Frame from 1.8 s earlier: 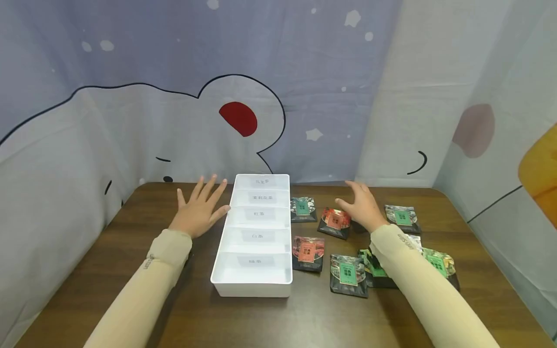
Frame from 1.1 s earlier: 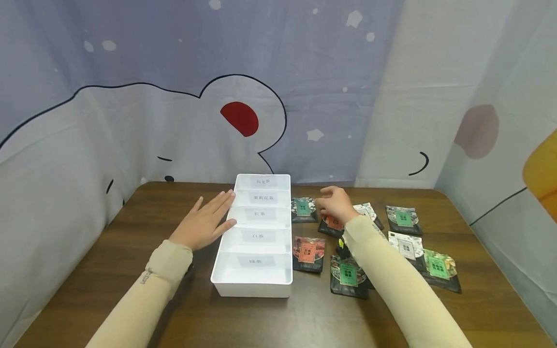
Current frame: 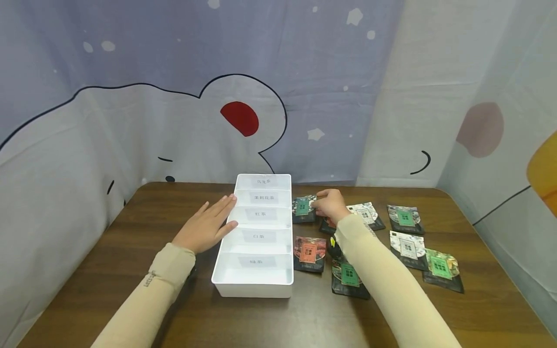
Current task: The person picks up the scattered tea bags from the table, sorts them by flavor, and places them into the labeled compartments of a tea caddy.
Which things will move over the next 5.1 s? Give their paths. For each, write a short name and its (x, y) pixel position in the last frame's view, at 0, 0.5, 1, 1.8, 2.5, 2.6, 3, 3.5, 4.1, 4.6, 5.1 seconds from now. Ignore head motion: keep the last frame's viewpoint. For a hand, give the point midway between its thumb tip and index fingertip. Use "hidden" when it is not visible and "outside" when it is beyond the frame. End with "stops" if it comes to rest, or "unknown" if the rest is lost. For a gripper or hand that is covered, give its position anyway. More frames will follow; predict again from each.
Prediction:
dark floral tea bag with teal label: (303, 208) (308, 200) (314, 179) (281, 179) (273, 198) (272, 199) stops
right hand: (310, 199) (316, 193) (322, 177) (292, 179) (282, 195) (282, 197) (281, 203) (285, 200) (322, 196) (345, 209) (345, 216)

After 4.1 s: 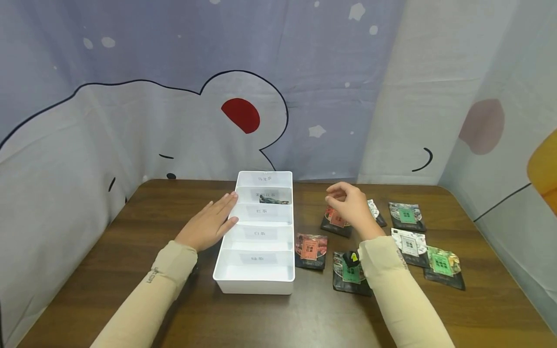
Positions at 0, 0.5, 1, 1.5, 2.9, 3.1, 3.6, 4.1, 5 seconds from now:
red and black tea bag: (336, 220) (336, 220) (337, 219) (332, 218) (325, 215) (326, 211) (324, 203) (322, 194) (282, 195)
right hand: (323, 194) (347, 207) (346, 213) (339, 213) (333, 210) (334, 206) (333, 199) (331, 190) (296, 194)

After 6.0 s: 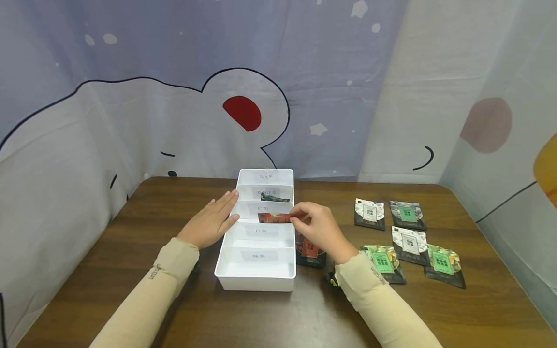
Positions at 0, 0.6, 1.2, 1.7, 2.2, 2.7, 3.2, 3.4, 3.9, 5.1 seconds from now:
red and black tea bag: (311, 250) (311, 250) (311, 250) (311, 247) (311, 247) (308, 246) (313, 234) (314, 227) (314, 208) (277, 206)
right hand: (287, 217) (293, 219) (316, 221) (321, 231) (318, 235) (316, 230) (320, 220) (322, 214) (325, 197) (289, 198)

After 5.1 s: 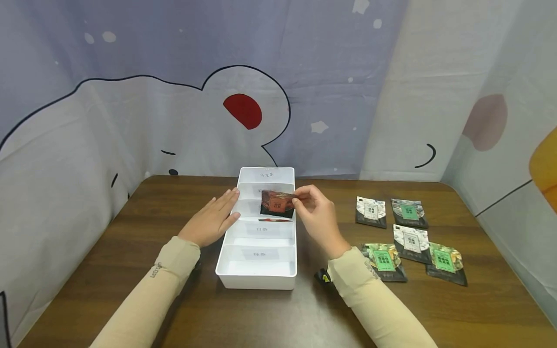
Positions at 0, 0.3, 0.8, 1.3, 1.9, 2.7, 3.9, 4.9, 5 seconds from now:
red and black tea bag: (278, 204) (278, 208) (276, 218) stops
white and black tea bag: (371, 212) (371, 212) (371, 212) (371, 212) (371, 212) (370, 211) (369, 210) (361, 207) (360, 206)
right hand: (290, 197) (288, 204) (289, 215) (295, 212) (327, 207) (370, 205) (373, 213) (366, 200) (365, 198)

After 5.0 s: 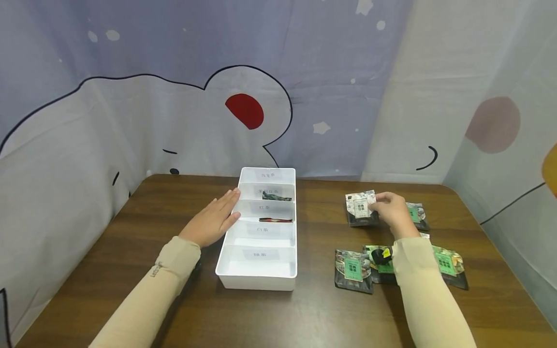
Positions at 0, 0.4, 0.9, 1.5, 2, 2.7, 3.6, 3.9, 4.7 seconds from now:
white and black tea bag: (361, 208) (355, 207) (343, 206) (318, 208) (296, 213) (278, 228) (275, 244) stops
right hand: (367, 200) (362, 202) (352, 202) (329, 205) (311, 210) (292, 226) (290, 242) (290, 243) (321, 240)

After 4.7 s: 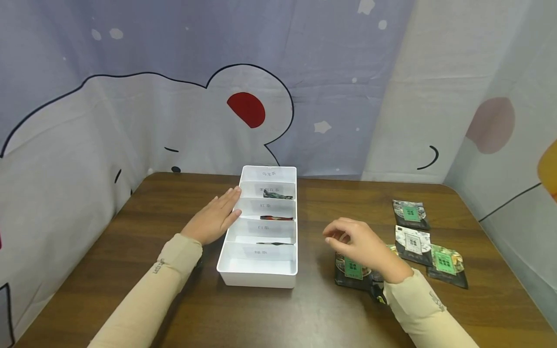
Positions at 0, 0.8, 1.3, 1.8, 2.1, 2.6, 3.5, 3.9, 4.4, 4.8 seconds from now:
dark tea bag with green label: (352, 270) (352, 269) (352, 270) (354, 269) (354, 268) (348, 260) (335, 237) (328, 229) (305, 232) (286, 241)
right hand: (321, 238) (342, 256) (352, 263) (356, 264) (358, 257) (353, 248) (346, 226) (343, 217) (327, 221) (308, 231)

